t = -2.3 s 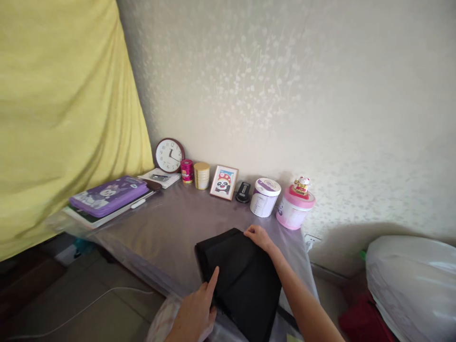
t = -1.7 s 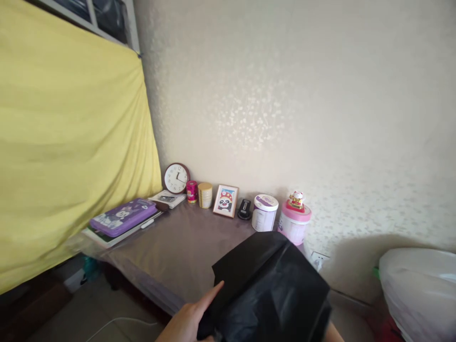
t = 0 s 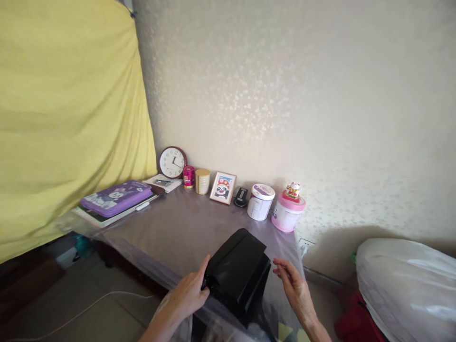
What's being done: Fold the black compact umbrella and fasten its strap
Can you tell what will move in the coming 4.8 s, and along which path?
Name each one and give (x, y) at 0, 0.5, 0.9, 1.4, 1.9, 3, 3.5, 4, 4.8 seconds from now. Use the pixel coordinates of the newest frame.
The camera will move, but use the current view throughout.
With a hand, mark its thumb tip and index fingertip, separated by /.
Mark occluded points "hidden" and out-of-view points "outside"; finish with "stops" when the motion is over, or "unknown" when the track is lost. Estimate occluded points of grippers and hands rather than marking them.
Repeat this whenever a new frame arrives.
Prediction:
left hand: (202, 287)/(207, 257) (206, 284)/(210, 256) (207, 289)/(212, 259) (207, 290)/(210, 256) (206, 289)/(219, 261) (206, 291)/(213, 264) stops
right hand: (278, 267)/(273, 262) (261, 261)/(253, 259) (243, 230)/(237, 230) (229, 234)/(227, 235) (229, 235)/(226, 232) (221, 247)/(223, 252) (258, 229)/(255, 231) (268, 281)/(255, 268) (242, 235)/(236, 235)

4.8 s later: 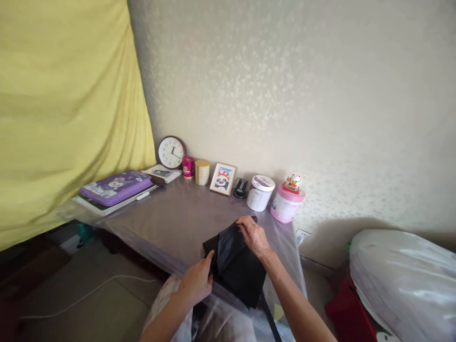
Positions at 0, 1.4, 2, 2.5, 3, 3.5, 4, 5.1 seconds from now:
black compact umbrella: (234, 260) (232, 255) (232, 258) (232, 258) (232, 259) (233, 257) (232, 255) (231, 243)
left hand: (209, 275)/(212, 251) (208, 276)/(212, 250) (208, 276)/(216, 249) (208, 275)/(216, 249) (208, 275)/(216, 249) (208, 276)/(215, 249) (210, 277)/(216, 250) (219, 291)/(230, 258)
right hand: (242, 225)/(236, 225) (225, 226)/(223, 228) (221, 229)/(219, 229) (235, 223)/(233, 227) (233, 228)/(230, 232) (247, 222)/(244, 221) (243, 242)/(244, 236) unknown

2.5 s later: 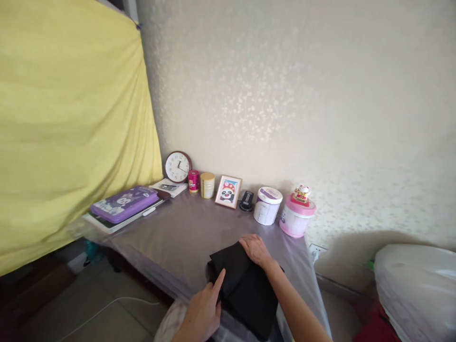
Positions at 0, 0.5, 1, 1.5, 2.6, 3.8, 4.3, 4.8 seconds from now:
black compact umbrella: (240, 280) (240, 281) (241, 279) (240, 277) (239, 263) (231, 262) (230, 261) (233, 263)
left hand: (214, 301)/(223, 270) (215, 301)/(223, 270) (215, 302)/(222, 270) (217, 304)/(223, 270) (227, 320)/(238, 280) unknown
right hand: (241, 239)/(240, 244) (240, 245)/(237, 249) (255, 238)/(251, 236) (252, 261)/(252, 254) unknown

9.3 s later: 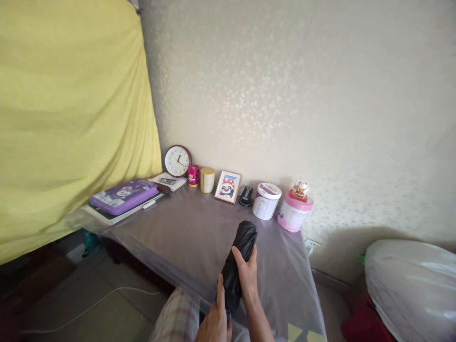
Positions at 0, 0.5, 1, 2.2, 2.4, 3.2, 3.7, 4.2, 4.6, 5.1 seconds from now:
black compact umbrella: (238, 265) (231, 270) (232, 271) (226, 273) (226, 274) (235, 270) stops
left hand: (226, 320)/(219, 280) (233, 240)/(235, 237) (236, 228)/(239, 233) (227, 225)/(229, 232) (231, 231)/(233, 233) (221, 255)/(218, 279) (246, 298)/(244, 293) (239, 312)/(228, 278) (240, 317)/(234, 286) (237, 308)/(216, 269)
right hand: (236, 246)/(249, 238) (229, 250)/(244, 233) (226, 254)/(244, 233) (222, 264)/(236, 240) (222, 263)/(236, 239) (237, 247)/(243, 239) (244, 244)/(246, 241) (241, 247)/(246, 244) (240, 248)/(244, 244) (240, 248)/(243, 246)

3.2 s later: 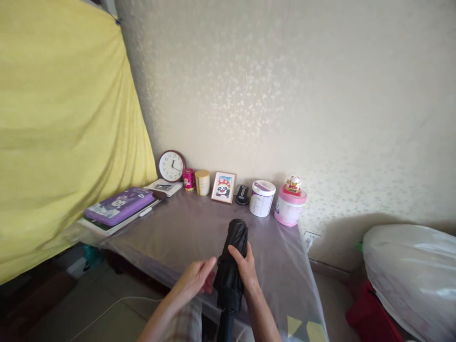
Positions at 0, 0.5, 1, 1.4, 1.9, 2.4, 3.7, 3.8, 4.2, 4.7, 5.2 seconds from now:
left hand: (216, 255)/(215, 278) (241, 294)/(241, 290) (237, 309)/(226, 277) (239, 314)/(233, 283) (234, 305)/(214, 269) (226, 302)/(214, 261) (224, 291)/(229, 268) (223, 291)/(230, 270) (222, 295)/(231, 274) (223, 289)/(222, 261) (208, 304)/(217, 270)
right hand: (232, 245)/(238, 237) (238, 242)/(242, 238) (236, 245)/(242, 242) (235, 246)/(240, 242) (236, 247)/(240, 244) (235, 249)/(239, 245) (239, 261)/(238, 264) (238, 262)/(238, 266) (233, 263)/(233, 262) (237, 260)/(232, 258) (249, 260)/(246, 258)

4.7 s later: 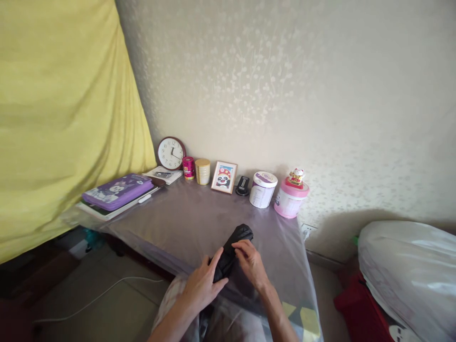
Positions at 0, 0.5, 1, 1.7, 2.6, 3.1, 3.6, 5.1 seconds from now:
black compact umbrella: (229, 255) (226, 254) (225, 254) (225, 254) (227, 255) (222, 254) (220, 250) hidden
left hand: (222, 276)/(221, 249) (207, 288)/(216, 257) (203, 290)/(213, 258) (195, 290)/(211, 260) (203, 288)/(209, 258) (207, 274)/(203, 257) (189, 279)/(204, 252) unknown
right hand: (237, 249)/(231, 247) (249, 250)/(245, 248) (225, 246)/(223, 246) (228, 247)/(224, 241) (268, 266)/(265, 268) stops

